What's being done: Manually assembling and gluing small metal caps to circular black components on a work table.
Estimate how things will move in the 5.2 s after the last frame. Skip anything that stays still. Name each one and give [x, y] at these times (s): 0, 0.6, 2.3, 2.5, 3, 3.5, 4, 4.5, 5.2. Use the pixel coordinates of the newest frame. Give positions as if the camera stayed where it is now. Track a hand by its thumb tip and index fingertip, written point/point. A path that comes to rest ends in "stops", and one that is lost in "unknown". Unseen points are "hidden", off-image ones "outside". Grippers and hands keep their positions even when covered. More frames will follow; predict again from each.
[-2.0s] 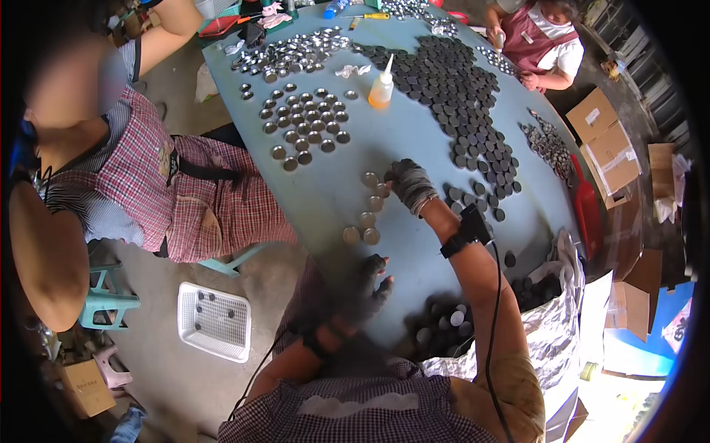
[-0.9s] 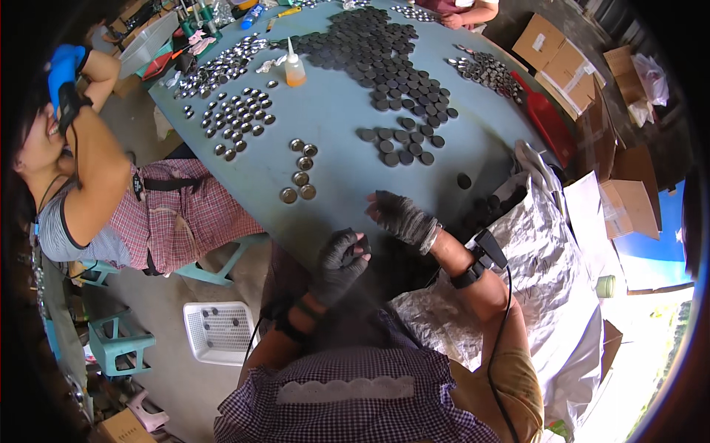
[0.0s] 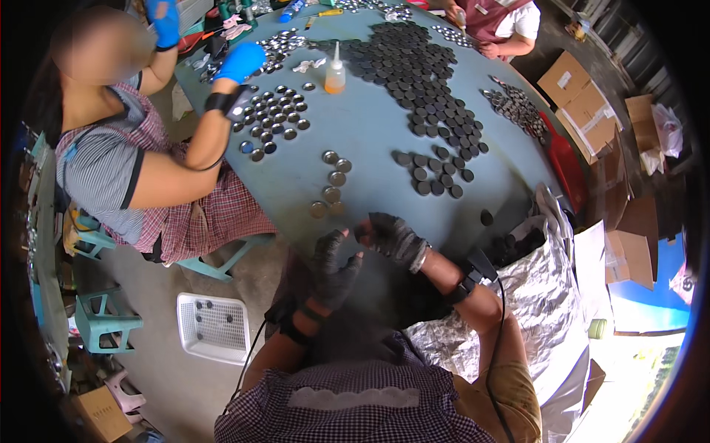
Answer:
black disc: [362, 233] [394, 187] hidden hidden hidden hidden hidden hidden hidden
black disc: hidden hidden [382, 257] [383, 255] [387, 252] [388, 253] [386, 251] [383, 249] [353, 164]
left hand: [357, 253]/[349, 234] [348, 253]/[341, 237] [386, 270]/[380, 248] [389, 269]/[384, 249] [374, 259]/[374, 248] [389, 258]/[389, 241] [388, 261]/[384, 243] [384, 257]/[379, 237] [362, 250]/[357, 238]
right hand: [361, 241]/[361, 231] [390, 194]/[393, 192] [399, 239]/[395, 233] [392, 247]/[386, 241] [412, 227]/[406, 221] [424, 221]/[419, 212] [404, 237]/[395, 225] [388, 251]/[383, 237] [349, 171]/[351, 170]

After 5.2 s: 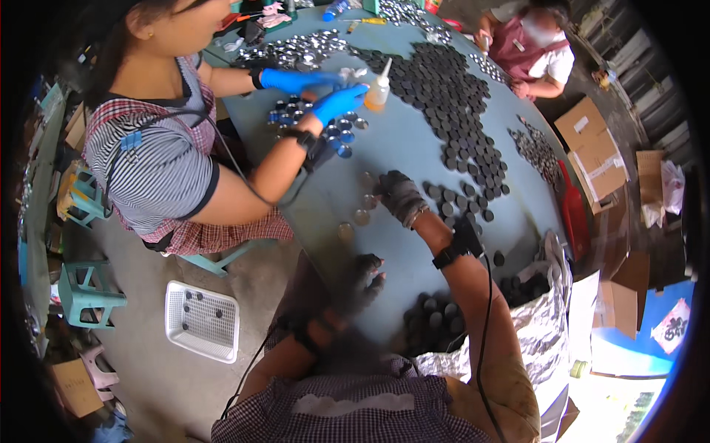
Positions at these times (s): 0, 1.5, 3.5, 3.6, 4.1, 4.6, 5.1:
black disc: [499, 258] [499, 258] [499, 258] [499, 258] [499, 258] [499, 258] [393, 259]
left hand: [383, 276]/[381, 264] [421, 297]/[430, 285] [375, 271]/[373, 258] [376, 271]/[374, 259] [370, 272]/[370, 261] [376, 273]/[374, 260] [395, 272]/[395, 251]
right hand: [378, 193]/[379, 191] [438, 254]/[443, 237] [368, 207]/[371, 198] [369, 206]/[370, 199] [468, 216]/[474, 201] [451, 248]/[449, 251] [445, 258]/[446, 257]

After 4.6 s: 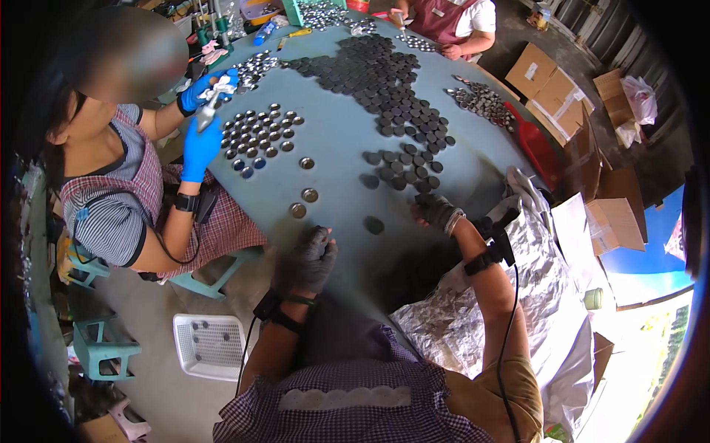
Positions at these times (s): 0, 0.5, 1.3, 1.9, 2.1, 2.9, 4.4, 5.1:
black disc: [374, 225] [359, 231] [363, 244] [340, 209] [317, 193] hidden hidden hidden
black disc: hidden hidden hidden hidden hidden hidden [359, 248] [327, 230]
left hand: [336, 241]/[331, 229] [359, 241]/[354, 221] [362, 256]/[355, 237] [335, 243]/[326, 230] [330, 246]/[325, 235] [382, 294]/[390, 269] [361, 259]/[352, 234] [333, 249]/[318, 227]
right hand: [415, 211]/[415, 214] [412, 221]/[413, 220] [377, 243]/[368, 226] [337, 216]/[336, 208] [320, 200]/[321, 194] [392, 226]/[393, 218] [377, 239]/[367, 227] [331, 237]/[330, 229]

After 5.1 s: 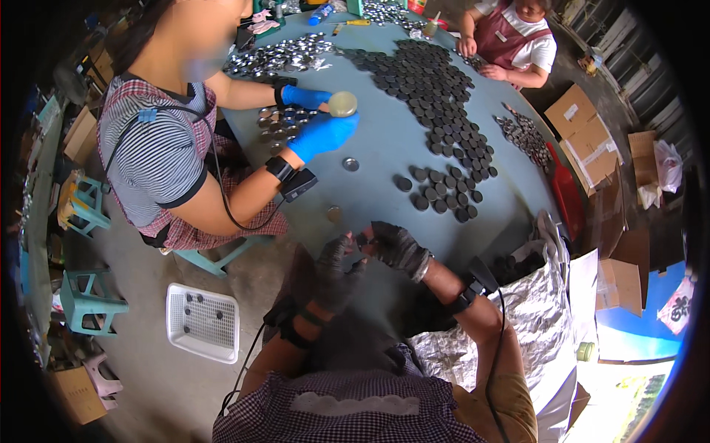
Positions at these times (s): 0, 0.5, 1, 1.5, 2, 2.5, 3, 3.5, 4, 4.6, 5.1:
black disc: [362, 240] [368, 205] hidden hidden hidden hidden hidden hidden hidden hidden hidden
black disc: hidden hidden hidden [408, 281] [368, 267] [396, 276] [398, 269] [369, 186] [374, 173] hidden hidden
small bunch of black discs: [443, 190] [443, 190] [443, 190] [443, 190] [443, 190] [443, 190] [443, 190] [443, 190] [443, 190] [444, 193] [454, 169]
left hand: [364, 262]/[354, 237] [343, 267]/[335, 246] [421, 304]/[431, 286] [409, 290]/[414, 272] [368, 274]/[367, 258] [396, 288]/[396, 268] [392, 280]/[392, 261] [365, 244]/[361, 229] [362, 247]/[360, 232] [425, 233]/[418, 184] [446, 187]/[434, 145]
right hand: [364, 248]/[364, 240] [367, 208]/[370, 201] [446, 238]/[454, 219] [438, 247]/[443, 231] [428, 253]/[430, 238] [416, 271]/[409, 246] [406, 269]/[398, 256] [368, 194]/[372, 186] [373, 185]/[375, 183] [441, 237]/[467, 207] [448, 189]/[477, 167]

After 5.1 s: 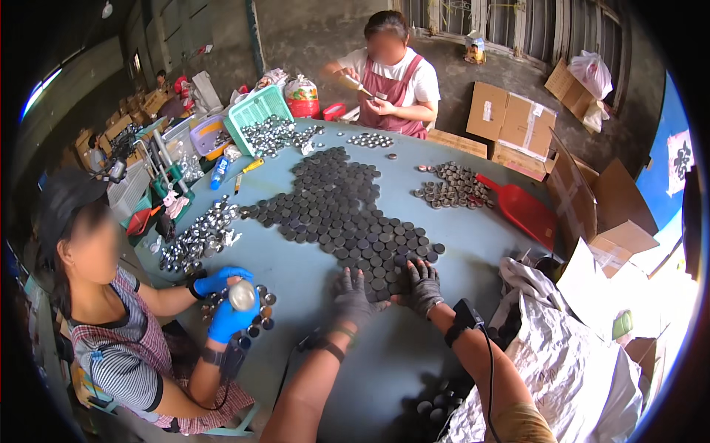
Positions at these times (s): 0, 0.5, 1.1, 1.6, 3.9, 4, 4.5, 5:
small bunch of black discs: [387, 281] [366, 249] [380, 250] [369, 251] [363, 269] stops
left hand: [387, 303]/[357, 270] [366, 271]/[336, 244] [365, 277]/[334, 248] [368, 273]/[335, 247] [363, 382]/[357, 373] stops
right hand: [394, 300]/[411, 261] [374, 269]/[391, 235] [410, 265]/[429, 235] [395, 261]/[409, 232] [401, 296]/[408, 284] stops

